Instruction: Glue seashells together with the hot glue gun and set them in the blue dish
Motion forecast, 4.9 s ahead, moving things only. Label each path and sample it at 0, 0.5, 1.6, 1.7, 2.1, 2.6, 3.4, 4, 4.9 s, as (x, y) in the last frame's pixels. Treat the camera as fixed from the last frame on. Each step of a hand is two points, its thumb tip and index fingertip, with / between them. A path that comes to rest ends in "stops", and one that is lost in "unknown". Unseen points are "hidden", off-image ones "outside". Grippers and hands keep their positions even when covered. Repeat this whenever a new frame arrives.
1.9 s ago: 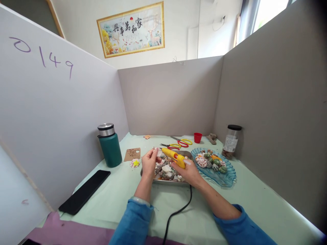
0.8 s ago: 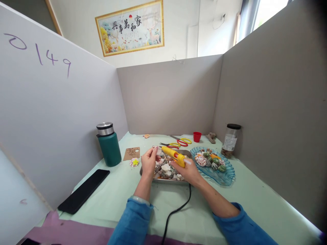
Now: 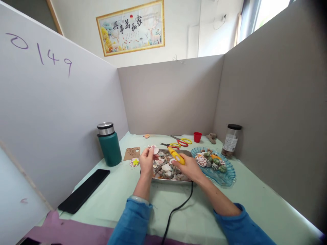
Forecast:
yellow hot glue gun: (177, 157) (170, 170) stops
white and pink seashell piece: (155, 150) (168, 154) (171, 160) (171, 160) (169, 160) (170, 160) (171, 160) (169, 160) (163, 152)
left hand: (155, 147)/(155, 149) (167, 152)/(169, 154) (170, 154)/(171, 157) (169, 154)/(171, 157) (169, 154)/(169, 157) (169, 153)/(171, 156) (171, 155)/(170, 156) (170, 155)/(171, 155) (163, 150)/(163, 150)
right hand: (172, 161)/(175, 160) (170, 159)/(170, 160) (177, 159)/(176, 163) (177, 159)/(176, 163) (175, 160)/(175, 165) (176, 159)/(176, 165) (175, 159)/(175, 166) (174, 160)/(175, 167) (170, 169)/(172, 166)

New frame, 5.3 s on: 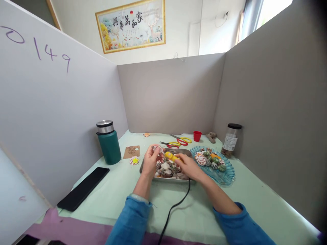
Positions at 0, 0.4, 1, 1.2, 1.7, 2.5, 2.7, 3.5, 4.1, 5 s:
yellow hot glue gun: (173, 158) (184, 146) (177, 152) (177, 151) (176, 151) stops
right hand: (175, 159)/(174, 159) (179, 153)/(176, 152) (172, 160)/(172, 159) stops

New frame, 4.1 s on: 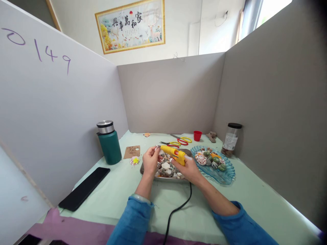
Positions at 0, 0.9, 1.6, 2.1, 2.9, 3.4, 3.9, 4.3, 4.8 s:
right hand: (172, 160)/(172, 159) (172, 160)/(172, 159) (173, 160)/(172, 158) (173, 160)/(173, 159) (173, 160)/(174, 161) stops

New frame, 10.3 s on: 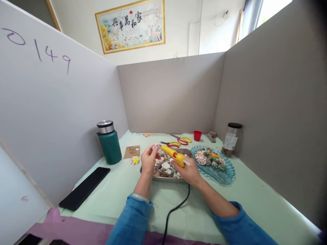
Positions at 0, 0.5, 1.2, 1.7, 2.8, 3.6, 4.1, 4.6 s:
yellow hot glue gun: (175, 154) (176, 154) (171, 167) stops
white and pink seashell piece: (157, 147) (156, 147) (167, 153) (170, 156) (171, 156) (173, 157) (170, 158) (170, 158)
left hand: (159, 147)/(158, 146) (158, 146)/(157, 147) (169, 151)/(168, 153) (170, 153)/(171, 154) (170, 154)/(172, 156) (172, 156)/(172, 152) (169, 153)/(169, 154) (168, 151)/(172, 152)

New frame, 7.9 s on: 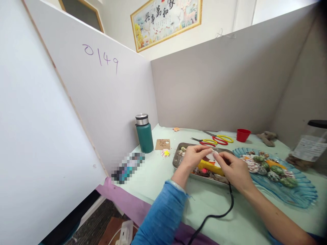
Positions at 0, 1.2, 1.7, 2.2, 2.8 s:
yellow hot glue gun: (209, 167) (206, 165) (229, 144) (218, 150) (217, 150)
white and pink seashell piece: (211, 155) (194, 145) stops
left hand: (214, 151)/(213, 148) (196, 139)/(193, 144) (196, 141)/(194, 143) (198, 142)/(198, 145) (198, 142)/(198, 145)
right hand: (215, 155)/(217, 162) (210, 168)/(212, 164) (220, 151)/(214, 148) (210, 156)/(206, 155) (208, 156)/(206, 155)

